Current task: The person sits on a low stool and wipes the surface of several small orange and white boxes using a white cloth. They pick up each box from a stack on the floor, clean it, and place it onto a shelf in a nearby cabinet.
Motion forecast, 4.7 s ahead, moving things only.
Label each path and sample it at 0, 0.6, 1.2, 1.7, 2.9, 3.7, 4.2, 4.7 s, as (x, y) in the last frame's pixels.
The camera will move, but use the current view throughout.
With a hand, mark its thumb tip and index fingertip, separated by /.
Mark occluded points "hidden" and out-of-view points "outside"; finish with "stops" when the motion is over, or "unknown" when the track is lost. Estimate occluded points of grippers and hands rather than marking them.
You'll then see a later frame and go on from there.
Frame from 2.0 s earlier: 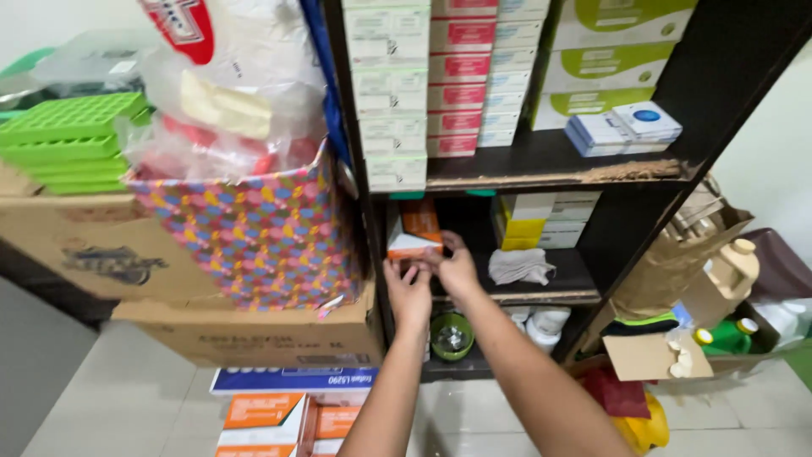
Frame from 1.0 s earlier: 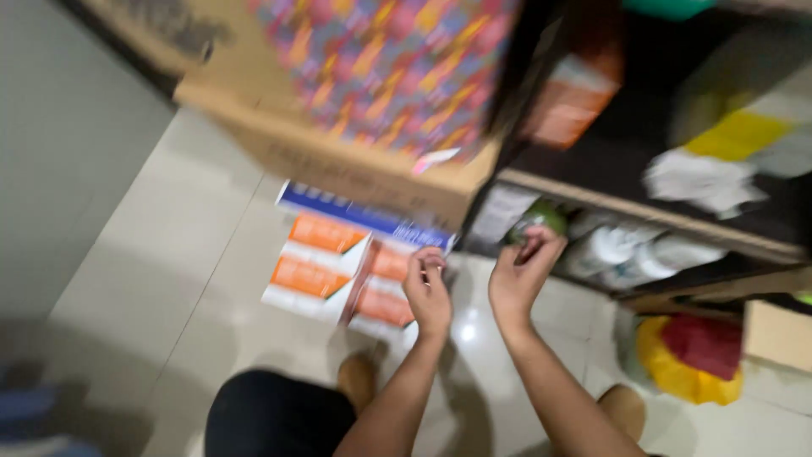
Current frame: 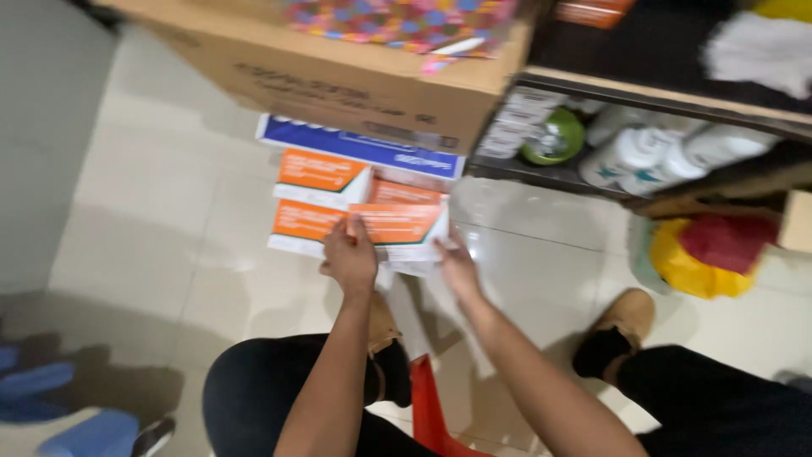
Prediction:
orange and white medicine box: (398, 231) (606, 230) (574, 255) (567, 283) (522, 256) (545, 282) (515, 312) (558, 345)
white cloth: (761, 53) (720, 49) (518, 307) (522, 298) (501, 301) (568, 328) (518, 336) (501, 330)
left hand: (354, 218)/(345, 222) (547, 266)/(543, 233) (493, 232)/(528, 240) (505, 255)/(527, 270) (452, 242)/(486, 244) (487, 244)/(516, 255) (502, 269)/(497, 229) (494, 253)/(533, 270)
right hand: (437, 257)/(434, 235) (707, 105)/(736, 27) (524, 324)/(509, 296) (531, 313)/(516, 282) (496, 310)/(496, 277) (549, 320)/(562, 280) (507, 335)/(516, 298) (516, 328)/(506, 305)

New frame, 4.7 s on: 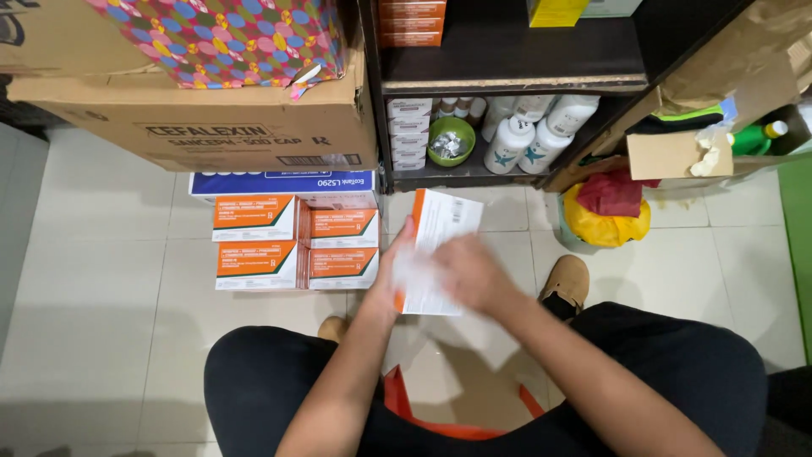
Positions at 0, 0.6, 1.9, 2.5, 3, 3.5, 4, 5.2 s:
orange and white medicine box: (438, 251) (435, 248) (440, 205) (427, 204) (439, 226) (436, 229) (435, 233) outside
white cloth: (416, 270) (482, 183) (489, 216) (510, 197) (486, 201) (506, 173) (559, 44) (559, 44)
left hand: (405, 215)/(443, 225) (412, 209)/(455, 215) (422, 208)/(446, 215) (427, 215)/(426, 212) (413, 248)/(436, 205) (420, 243)/(439, 209) (420, 241)/(446, 216) (445, 56)/outside
right hand: (439, 276)/(432, 263) (476, 185)/(479, 183) (492, 239)/(505, 220) (511, 210)/(528, 196) (490, 215)/(501, 195) (505, 180)/(518, 167) (515, 127)/(524, 125) outside

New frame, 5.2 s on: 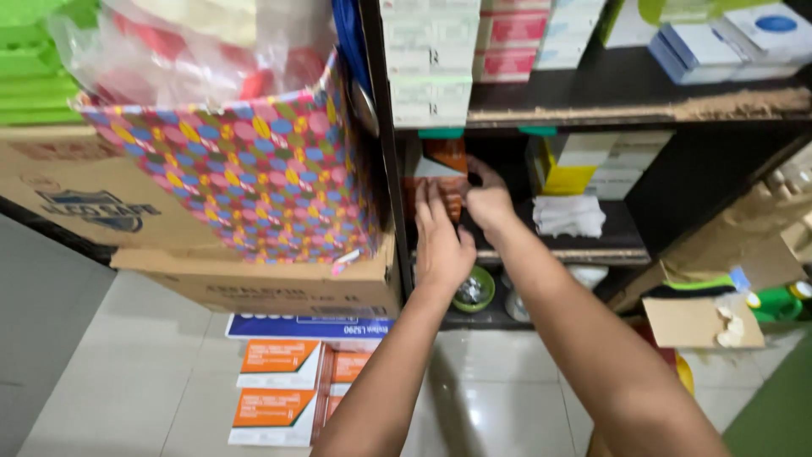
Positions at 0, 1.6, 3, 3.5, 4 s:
orange and white medicine box: (273, 416) (281, 398) (455, 343) (465, 318) (459, 322)
white cloth: (567, 216) (567, 216) (567, 216) (567, 216) (541, 212)
left hand: (462, 232)/(433, 178) (275, 372)/(241, 367) (416, 340)/(409, 340) (436, 343)/(427, 332) (428, 351)/(433, 332)
right hand: (450, 179)/(460, 159) (313, 401)/(325, 369) outside (472, 403)/(470, 401) (543, 230)/(554, 198)

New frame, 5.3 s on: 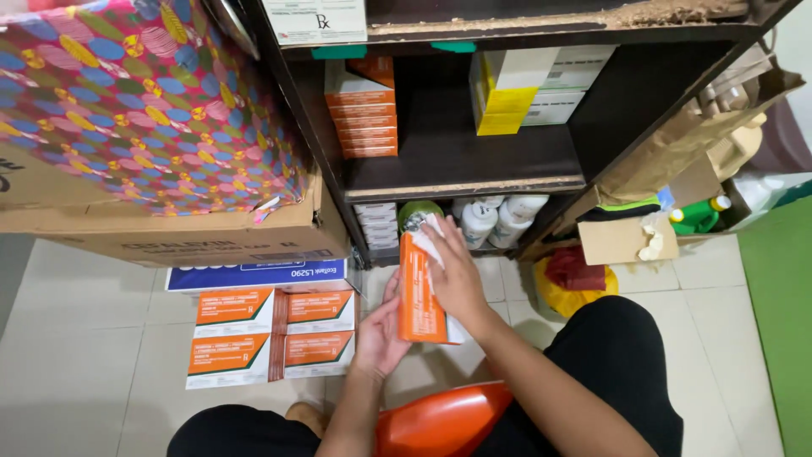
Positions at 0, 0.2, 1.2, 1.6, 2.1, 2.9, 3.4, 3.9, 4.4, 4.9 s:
orange and white medicine box: (429, 289) (394, 280) (379, 276) (386, 279) (394, 287) (380, 287) (372, 286) (407, 307) (418, 335) (424, 329)
white cloth: (431, 239) (379, 328) (403, 324) (376, 344) (369, 332) (410, 315) (407, 341) (461, 260) (463, 253) (500, 151)
left hand: (398, 298)/(402, 271) (350, 283)/(370, 275) (374, 285)/(383, 273) (390, 291)/(394, 269) (380, 293)/(405, 272) (368, 274)/(404, 257) (365, 286)/(391, 283) (419, 298)/(408, 266) (427, 322)/(434, 295) (409, 309)/(418, 288)
right hand: (430, 258)/(422, 226) (393, 339)/(365, 317) (396, 332)/(386, 299) (383, 345)/(356, 326) (381, 347)/(349, 317) (401, 306)/(405, 277) (426, 339)/(394, 335) (457, 251)/(454, 236) (450, 245)/(459, 245) (443, 263)/(446, 239)

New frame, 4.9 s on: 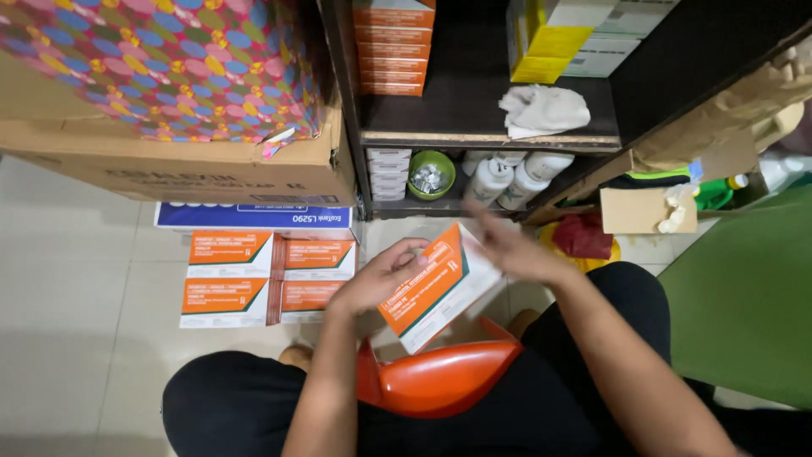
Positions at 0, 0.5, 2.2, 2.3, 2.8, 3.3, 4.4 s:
orange and white medicine box: (438, 287) (477, 111) hidden hidden hidden hidden hidden
orange and white medicine box: (225, 302) (225, 302) (225, 302) (225, 302) (225, 302) (220, 289) (426, 272)
white cloth: (544, 110) (544, 110) (544, 110) (544, 110) (544, 110) (544, 110) (517, 98)
left hand: (426, 265)/(434, 245) (337, 209)/(368, 198) (365, 420)/(364, 417) (387, 441)/(386, 439) (333, 308)/(335, 287) (213, 289)/(183, 289) (395, 297)/(403, 279)
right hand: (466, 222)/(468, 197) (522, 141)/(518, 142) (217, 434)/(232, 376) outside/(338, 440) (423, 439)/(414, 422) (273, 315)/(275, 292) (525, 113)/(544, 69)

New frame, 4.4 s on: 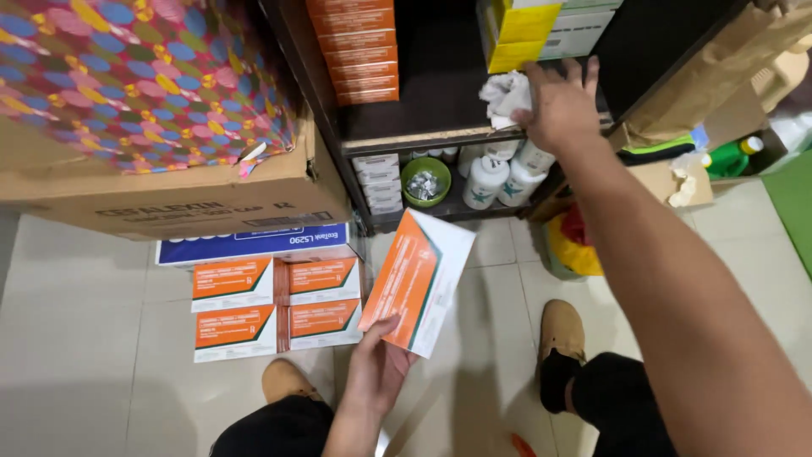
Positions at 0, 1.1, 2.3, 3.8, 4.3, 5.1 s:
orange and white medicine box: (417, 282) (391, 390) (402, 381) (365, 405) (358, 388) outside
white cloth: (506, 98) (372, 377) (444, 320) (403, 351) (395, 401) (469, 292)
left hand: (397, 315)/(405, 295) (372, 339)/(408, 330) (389, 325)/(398, 307) (328, 322)/(388, 292) (326, 324)/(384, 302) (451, 441)/(448, 338)
right hand: (515, 111)/(529, 65) (375, 401)/(362, 357) (435, 328)/(446, 280) (405, 366)/(410, 320) (422, 429)/(373, 422) (484, 304)/(467, 281)

